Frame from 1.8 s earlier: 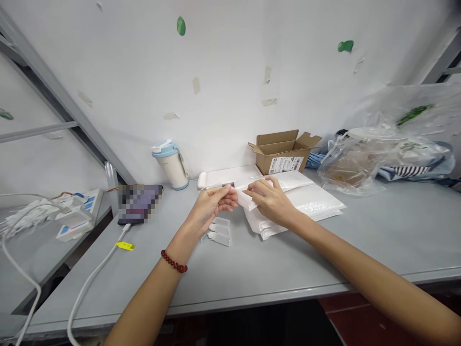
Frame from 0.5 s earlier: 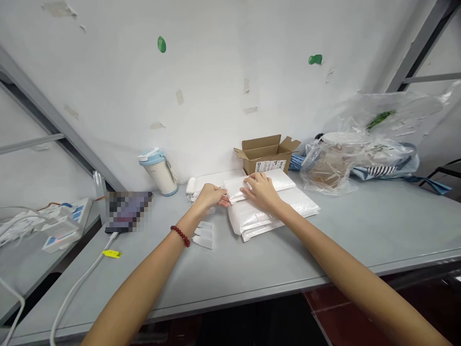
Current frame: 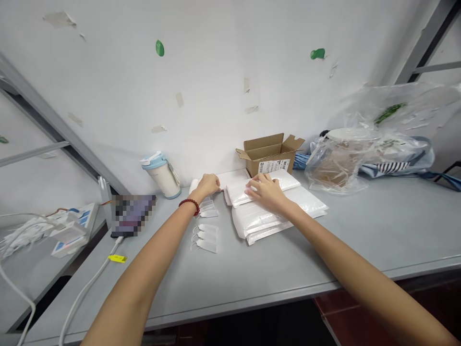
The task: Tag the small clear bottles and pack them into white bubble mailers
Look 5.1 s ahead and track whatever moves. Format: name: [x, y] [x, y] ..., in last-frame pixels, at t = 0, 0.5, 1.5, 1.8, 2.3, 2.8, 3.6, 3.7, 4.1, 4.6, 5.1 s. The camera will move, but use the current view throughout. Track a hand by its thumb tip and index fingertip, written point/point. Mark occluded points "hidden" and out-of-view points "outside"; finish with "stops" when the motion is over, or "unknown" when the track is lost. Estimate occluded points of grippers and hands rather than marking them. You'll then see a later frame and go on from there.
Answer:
white bubble mailer: [223, 180] [219, 180] [222, 184] [226, 185] [245, 196] [253, 199] [265, 194] [268, 190] [273, 189] [255, 193] [268, 186]
small clear bottle: [209, 229] [209, 229] [209, 229] [209, 229] [209, 229] [209, 229] [209, 229] [210, 227] [209, 209] [212, 193] hidden
left hand: [220, 190]/[220, 188] [215, 181]/[220, 180] [223, 199]/[230, 196] [207, 191]/[209, 188] [214, 195]/[214, 191] [217, 197]/[216, 202] [205, 229]/[209, 227] [205, 230]/[208, 226] [206, 212]/[209, 211] [210, 195]/[211, 188] [187, 189]/[191, 186]
right hand: [247, 189]/[249, 190] [247, 190]/[249, 190] [244, 192]/[239, 175] [255, 187]/[244, 178] [240, 213]/[226, 190] [239, 210]/[232, 188] [248, 196]/[244, 177] [252, 189]/[251, 171] [256, 184]/[254, 170] [244, 198]/[237, 183] [252, 183]/[252, 169]

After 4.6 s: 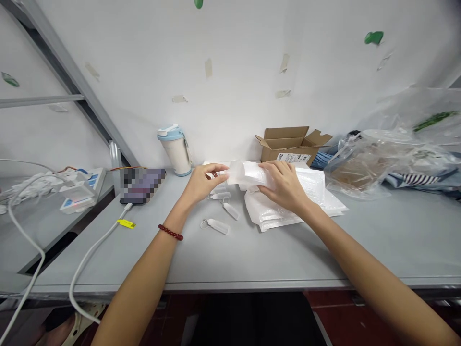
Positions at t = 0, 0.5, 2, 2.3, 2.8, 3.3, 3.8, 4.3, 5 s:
white bubble mailer: [279, 181] [292, 176] [288, 181] [285, 182] [278, 184] [275, 184] [285, 178] stops
small clear bottle: [231, 210] [231, 210] [239, 216] [219, 180] [231, 176] [232, 178] hidden hidden hidden
small clear bottle: [218, 226] [218, 226] [218, 226] [218, 226] [218, 226] [218, 226] [225, 226] [221, 167] [227, 167]
left hand: [229, 176]/[229, 170] [203, 167]/[206, 165] [231, 217]/[233, 215] [216, 180]/[215, 182] [225, 177]/[224, 175] [227, 175]/[229, 173] [227, 235]/[232, 228] [209, 160]/[206, 158] [223, 168]/[218, 161]
right hand: [262, 185]/[258, 168] [273, 172]/[275, 157] [268, 177]/[268, 165] [264, 180]/[264, 167] [259, 188]/[255, 174] [258, 188]/[253, 174] [266, 179]/[264, 166] stops

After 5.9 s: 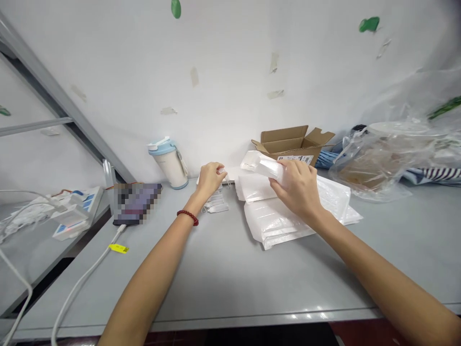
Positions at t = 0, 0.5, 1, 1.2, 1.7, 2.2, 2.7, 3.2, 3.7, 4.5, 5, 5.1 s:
white bubble mailer: [298, 185] [300, 184] [302, 184] [300, 187] [293, 189] [294, 191] [290, 193] [277, 185] [276, 178] [288, 176] [292, 176] [292, 175]
small clear bottle: hidden [217, 165] [226, 151] [234, 158] [243, 165] hidden hidden hidden hidden hidden hidden hidden
left hand: [224, 172]/[225, 168] [222, 164]/[221, 159] [222, 145]/[217, 144] [232, 149]/[227, 149] [238, 159]/[234, 158] [254, 175]/[256, 174] [250, 176]/[249, 176] [251, 172]/[246, 175] [240, 175]/[238, 180] [260, 162]/[256, 173] [259, 173]/[269, 170] [263, 175]/[270, 174]
right hand: [274, 178]/[276, 165] [275, 178]/[276, 164] [274, 179]/[276, 166] [273, 180]/[273, 168] [270, 184]/[269, 171] [267, 187]/[264, 175] [267, 186]/[263, 172] [274, 188]/[261, 165] [269, 188]/[258, 168] [277, 177]/[260, 165] [275, 175]/[271, 174] [274, 176]/[272, 173]

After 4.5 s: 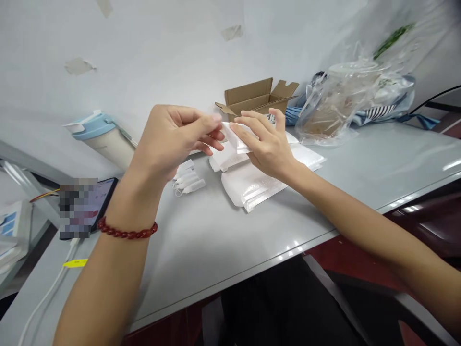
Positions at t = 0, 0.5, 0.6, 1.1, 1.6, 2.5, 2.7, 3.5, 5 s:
white bubble mailer: [259, 136] [264, 136] [264, 134] [278, 115] [276, 159] stops
white bubble mailer: [185, 137] [185, 137] [185, 137] [185, 137] [185, 137] [190, 136] [180, 127] [194, 131] [259, 152]
left hand: [223, 116]/[223, 133] [227, 134]/[238, 128] [232, 135]/[240, 133] [236, 136]/[235, 140] [190, 146]/[196, 146] [191, 143]/[194, 146] [179, 128]/[182, 131] [203, 161]/[209, 158] [162, 166]/[166, 171]
right hand: [248, 137]/[228, 126] [245, 135]/[241, 136] [244, 135]/[243, 134] [247, 137]/[246, 102] [234, 158]/[240, 154] [235, 157]/[242, 153] [235, 155]/[241, 146] [248, 145]/[226, 142] [230, 178]/[221, 144]

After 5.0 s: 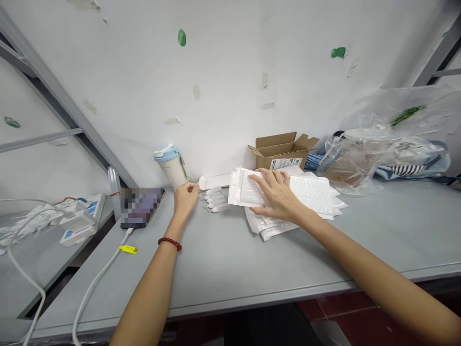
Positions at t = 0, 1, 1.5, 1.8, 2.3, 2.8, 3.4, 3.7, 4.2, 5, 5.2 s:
small clear bottle: [215, 191] [215, 191] [215, 191] [215, 191] [213, 195] [209, 189] [235, 192] hidden hidden hidden hidden
small clear bottle: [217, 197] [217, 197] [217, 197] [217, 197] [217, 197] [217, 197] [217, 197] [217, 197] [212, 191] [229, 193] hidden
left hand: [202, 187]/[203, 191] [244, 195]/[240, 205] [244, 201]/[241, 207] [196, 187]/[196, 189] [205, 191]/[204, 192] [201, 184]/[201, 185] [229, 189]/[229, 185] [202, 194]/[200, 197] [208, 188]/[207, 185] [221, 197]/[233, 191] [233, 197]/[244, 198]
right hand: [253, 207]/[250, 179] [249, 214]/[248, 178] [252, 211]/[244, 184] [258, 192]/[258, 170] [254, 200]/[255, 180] [254, 200]/[256, 180] [252, 200]/[252, 182] [254, 197]/[254, 180] [253, 198]/[254, 180] [251, 203]/[248, 186] [251, 203]/[249, 186]

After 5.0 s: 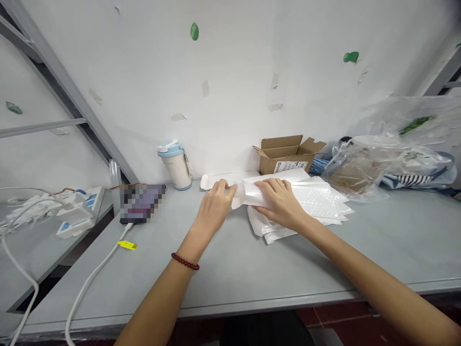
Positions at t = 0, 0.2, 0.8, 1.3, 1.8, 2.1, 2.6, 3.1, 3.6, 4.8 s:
white bubble mailer: [282, 194] [285, 194] [283, 195] [285, 195] [284, 195] [285, 194] [285, 194] [285, 196] [286, 197] [274, 188]
left hand: [224, 195]/[236, 190] [237, 196]/[248, 197] [238, 197]/[242, 200] [242, 198]/[248, 194] [235, 192]/[235, 189] [244, 196]/[248, 194] [233, 191]/[236, 188] [233, 194]/[240, 193] [242, 198]/[248, 196] [233, 182]/[235, 196]
right hand: [255, 203]/[253, 185] [255, 203]/[253, 185] [255, 203]/[253, 186] [255, 203]/[252, 188] [254, 203]/[254, 186] [255, 203]/[254, 187] [255, 200]/[255, 184] [255, 201]/[254, 185] [255, 201]/[254, 186] [271, 197]/[249, 190]

